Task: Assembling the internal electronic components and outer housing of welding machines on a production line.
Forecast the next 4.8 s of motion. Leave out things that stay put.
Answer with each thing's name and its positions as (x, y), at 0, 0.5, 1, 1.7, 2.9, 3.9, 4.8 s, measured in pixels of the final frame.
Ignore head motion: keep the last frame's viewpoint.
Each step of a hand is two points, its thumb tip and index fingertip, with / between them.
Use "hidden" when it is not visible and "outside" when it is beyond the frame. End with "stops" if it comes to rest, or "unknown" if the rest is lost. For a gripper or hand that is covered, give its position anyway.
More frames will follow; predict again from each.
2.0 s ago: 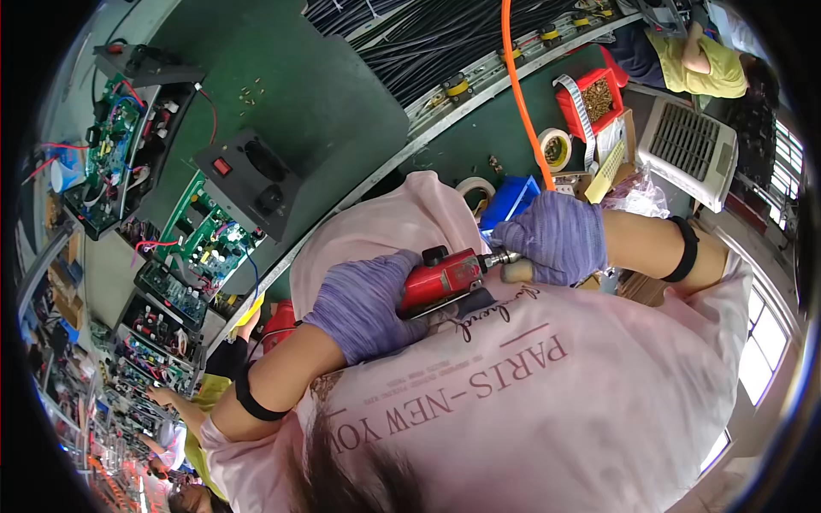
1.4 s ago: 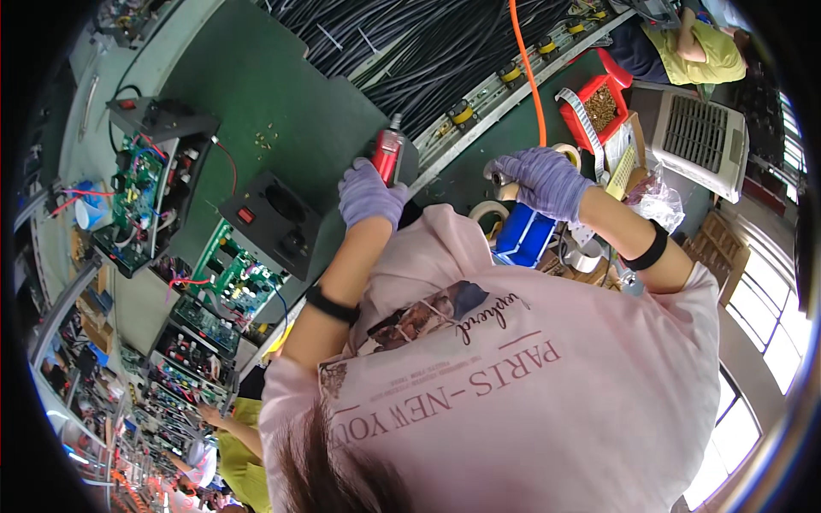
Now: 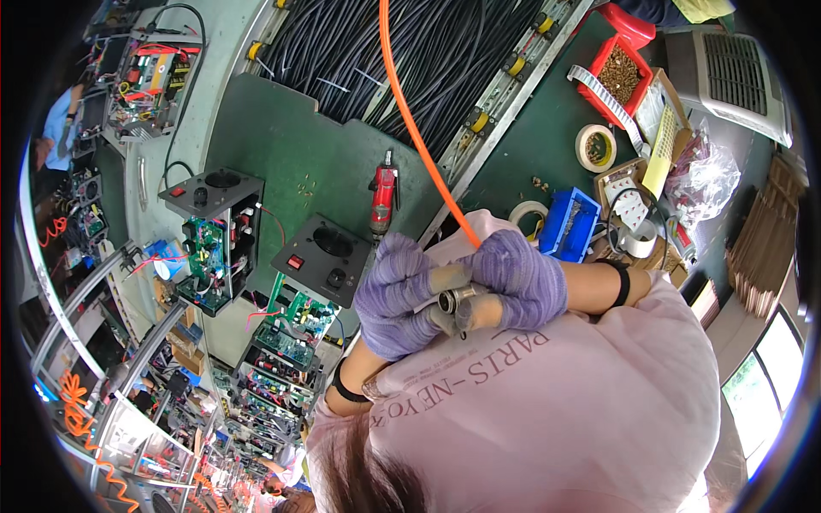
red pneumatic screwdriver: (384, 198) (389, 184) (441, 245) (470, 324) (363, 306) (432, 135) hidden
orange air hose with metal coupler: (410, 126) (473, 57) (507, 55) (482, 148) (324, 198) (356, 6) (285, 98)
left hand: (464, 313)/(461, 277) (408, 201)/(366, 194) (439, 274)/(419, 238) (457, 349)/(444, 315) (399, 327)/(369, 287) (345, 362)/(341, 354) (271, 283)/(260, 277)
right hand: (462, 327)/(457, 296) (466, 185)/(474, 176) (513, 222)/(505, 202) (531, 316)/(522, 287) (438, 237)/(424, 197) (403, 107)/(404, 104) (283, 264)/(282, 251)

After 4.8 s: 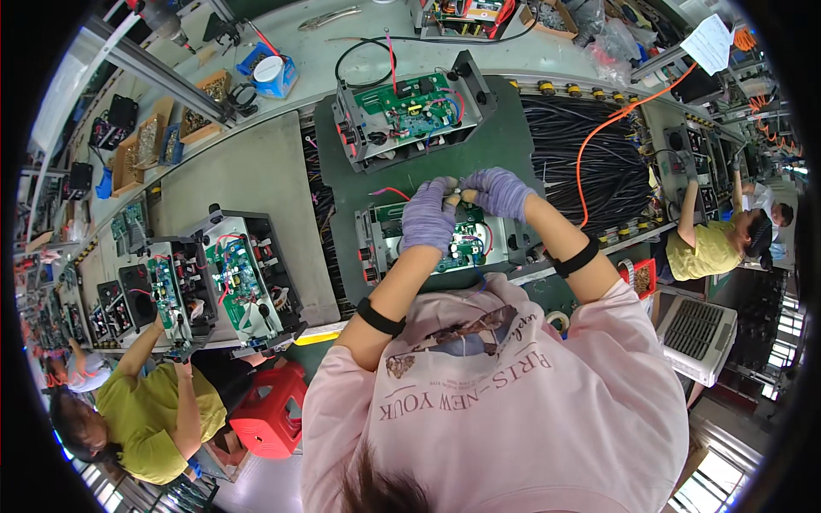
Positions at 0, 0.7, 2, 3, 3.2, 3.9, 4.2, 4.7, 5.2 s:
left hand: (453, 194)/(447, 181) (380, 203)/(363, 192) (380, 208)/(368, 202) (386, 213)/(369, 206) (386, 209)/(370, 202) (383, 220)/(368, 211) stops
right hand: (466, 196)/(462, 190) (482, 208)/(474, 193) (478, 219)/(476, 206) (480, 207)/(476, 197) (481, 203)/(476, 197) (440, 73)/(442, 70) (425, 72)/(419, 69) (450, 84)/(449, 84) (450, 84)/(445, 79)

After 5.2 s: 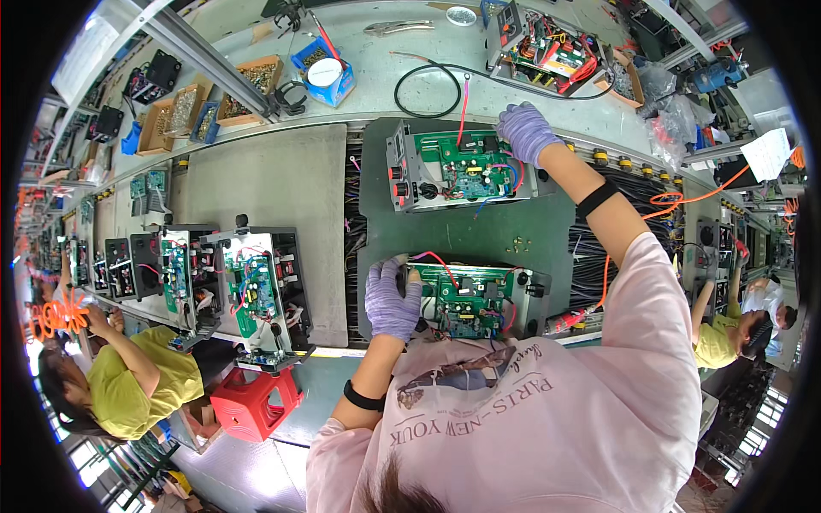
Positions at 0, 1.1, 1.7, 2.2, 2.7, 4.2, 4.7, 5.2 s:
handful of small brass screws: (520, 245) (520, 245) (520, 245) (520, 245) (504, 252) (522, 254) (535, 270) hidden
left hand: (413, 275)/(402, 260) (411, 270)/(403, 257) (415, 270)/(389, 248) (404, 307)/(373, 285) (395, 309)/(359, 289) (498, 246)/(498, 239) (508, 271)/(507, 269) (498, 252)/(501, 247)
right hand: (512, 141)/(508, 133) (515, 143)/(504, 134) (512, 137)/(528, 109) (515, 251)/(526, 226) (494, 256)/(488, 241) (515, 255)/(518, 262) (540, 269)/(537, 271) (504, 266)/(505, 267)

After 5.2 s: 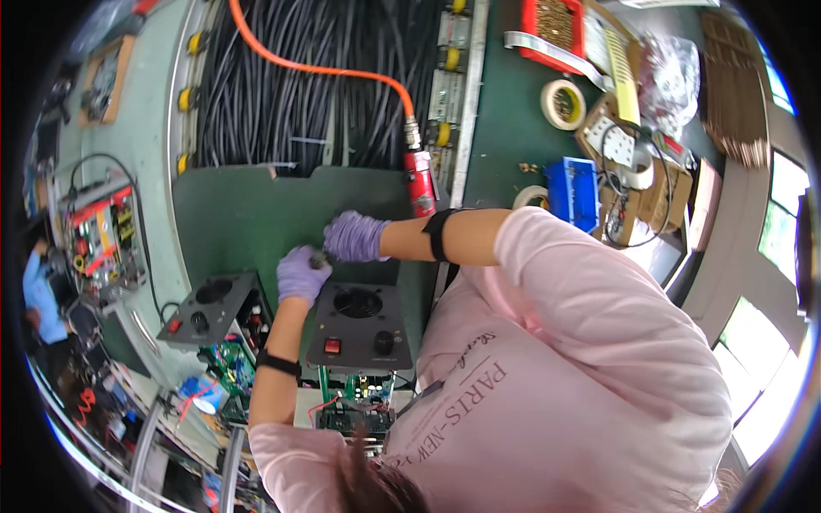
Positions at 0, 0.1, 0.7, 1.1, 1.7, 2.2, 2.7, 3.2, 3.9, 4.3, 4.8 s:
black power cable with terminal wires: hidden hidden hidden hidden hidden hidden hidden outside (126, 286) (307, 364) (334, 358)
black power cable with terminal wires: hidden hidden hidden hidden hidden hidden hidden outside (179, 286) (309, 351) (358, 377)
left hand: (322, 261)/(317, 254) (310, 268)/(305, 260) (484, 388)/(487, 382) (509, 370)/(509, 362) (479, 420)/(463, 418) (439, 405)/(418, 398) (414, 380)/(393, 370) (382, 379)/(317, 383) (272, 464)/(240, 475) (402, 380)/(399, 365) (441, 389)/(415, 385)
right hand: (340, 252)/(342, 246) (335, 257)/(335, 247) (431, 378)/(418, 367) (475, 338)/(465, 348) (537, 150)/(533, 132) (370, 150)/(362, 150) (319, 107)/(315, 95) outside unknown

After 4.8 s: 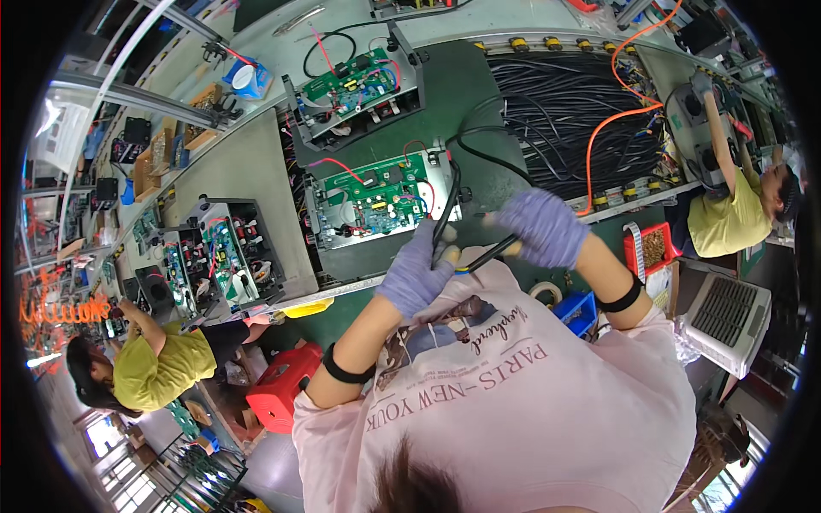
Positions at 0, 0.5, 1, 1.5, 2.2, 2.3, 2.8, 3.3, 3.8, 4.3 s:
black power cable with terminal wires: (477, 149) (455, 135) (450, 135) (448, 132) (449, 129) (447, 129) (447, 128) (447, 128) (447, 130) (460, 127)
black power cable with terminal wires: (455, 173) (429, 136) (440, 137) (450, 139) (459, 141) (457, 141) (459, 140) (460, 141) (452, 139) (449, 138)
left hand: (456, 253)/(447, 230) (404, 194)/(398, 185) (440, 210)/(431, 195) (439, 209)/(430, 198) (438, 205)/(431, 198) (438, 205)/(430, 200) (439, 204)/(432, 199) (440, 203)/(435, 199) (428, 208)/(424, 206) (422, 210)/(414, 210)
right hand: (510, 250)/(494, 219) (524, 199)/(519, 189) (517, 195)/(515, 189) (516, 204)/(514, 197) (495, 198)/(491, 187) (491, 199)/(491, 185) (477, 204)/(469, 191) (462, 197)/(469, 198) (495, 209)/(503, 190) (502, 203)/(511, 193)

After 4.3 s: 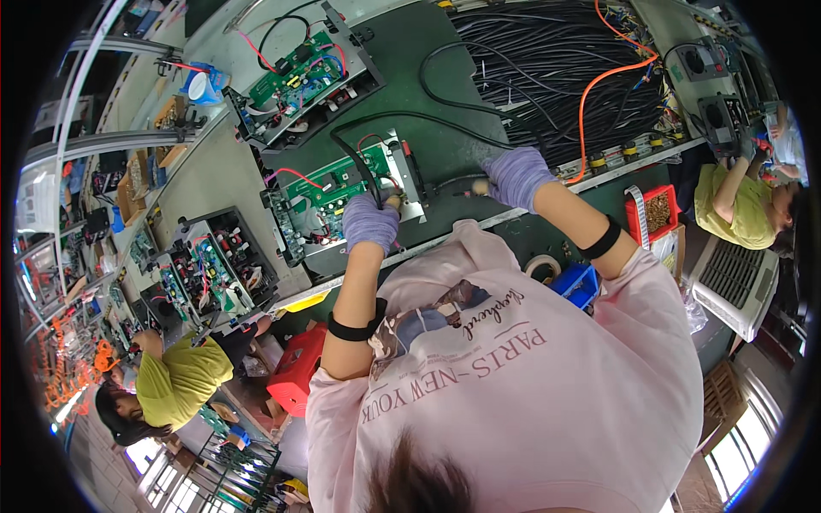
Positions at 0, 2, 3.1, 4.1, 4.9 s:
black power cable with terminal wires: (432, 96) (482, 137) stops
black power cable with terminal wires: (417, 115) (383, 91) (426, 69) (440, 80) (431, 71)
left hand: (396, 199)/(389, 199) (362, 207)/(354, 195) (335, 58)/(327, 53) (345, 69)/(341, 64) (331, 82)/(329, 82)
right hand: (483, 183)/(493, 169) (378, 64)/(374, 48) (410, 24)/(405, 19) (382, 45)/(381, 41) (392, 44)/(386, 25)

